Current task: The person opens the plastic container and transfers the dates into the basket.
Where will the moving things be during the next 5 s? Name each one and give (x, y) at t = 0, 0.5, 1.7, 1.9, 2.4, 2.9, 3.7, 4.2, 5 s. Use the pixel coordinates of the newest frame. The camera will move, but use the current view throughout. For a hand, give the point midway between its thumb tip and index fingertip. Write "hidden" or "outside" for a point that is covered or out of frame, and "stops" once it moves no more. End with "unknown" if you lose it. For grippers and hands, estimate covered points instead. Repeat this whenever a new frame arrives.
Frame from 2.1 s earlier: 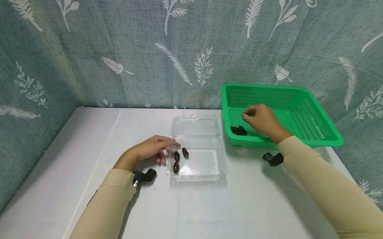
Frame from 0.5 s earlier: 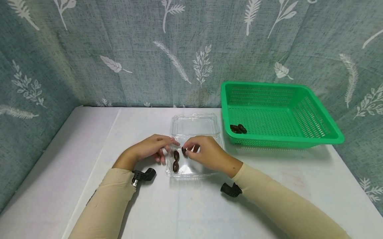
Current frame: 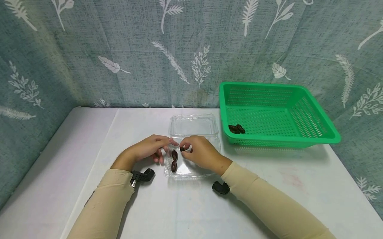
dark brown date: (183, 151) (183, 151) (185, 149) (187, 147) (195, 138) (218, 121) (237, 116) (237, 121) (240, 126)
right hand: (176, 150) (176, 153) (180, 150) (182, 149) (192, 139) (214, 123) (234, 116) (233, 121) (233, 123)

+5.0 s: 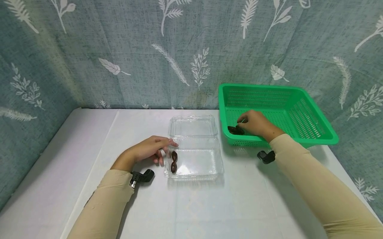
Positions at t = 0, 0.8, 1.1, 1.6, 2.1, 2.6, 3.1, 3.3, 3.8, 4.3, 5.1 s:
dark brown date: (174, 167) (174, 167) (174, 167) (174, 167) (174, 167) (174, 167) (173, 169) (174, 170) (174, 171) (174, 171) (179, 154)
right hand: (232, 124) (213, 117) (194, 132) (177, 145) (171, 155) (169, 164) (171, 167) (171, 169) (171, 171) (169, 169) (172, 157)

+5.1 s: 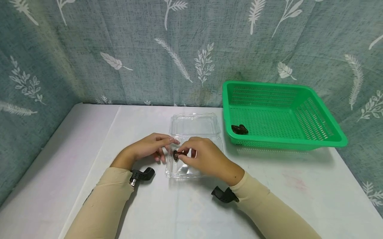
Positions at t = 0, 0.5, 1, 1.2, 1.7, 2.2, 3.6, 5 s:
dark brown date: (181, 153) (193, 138) (217, 119) (222, 116) (237, 112) (240, 117) hidden hidden
right hand: (174, 156) (188, 139) (211, 120) (217, 117) (230, 112) (234, 117) (230, 119) (189, 140)

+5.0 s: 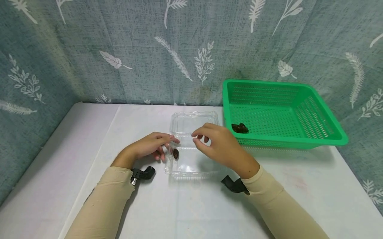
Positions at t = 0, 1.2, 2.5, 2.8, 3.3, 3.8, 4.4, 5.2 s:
dark brown date: (176, 154) (176, 154) (178, 155) (179, 156) (180, 156) (180, 155) (199, 143) (245, 117)
right hand: (189, 139) (170, 155) (173, 156) (175, 157) (176, 158) (176, 155) (195, 142) (239, 116)

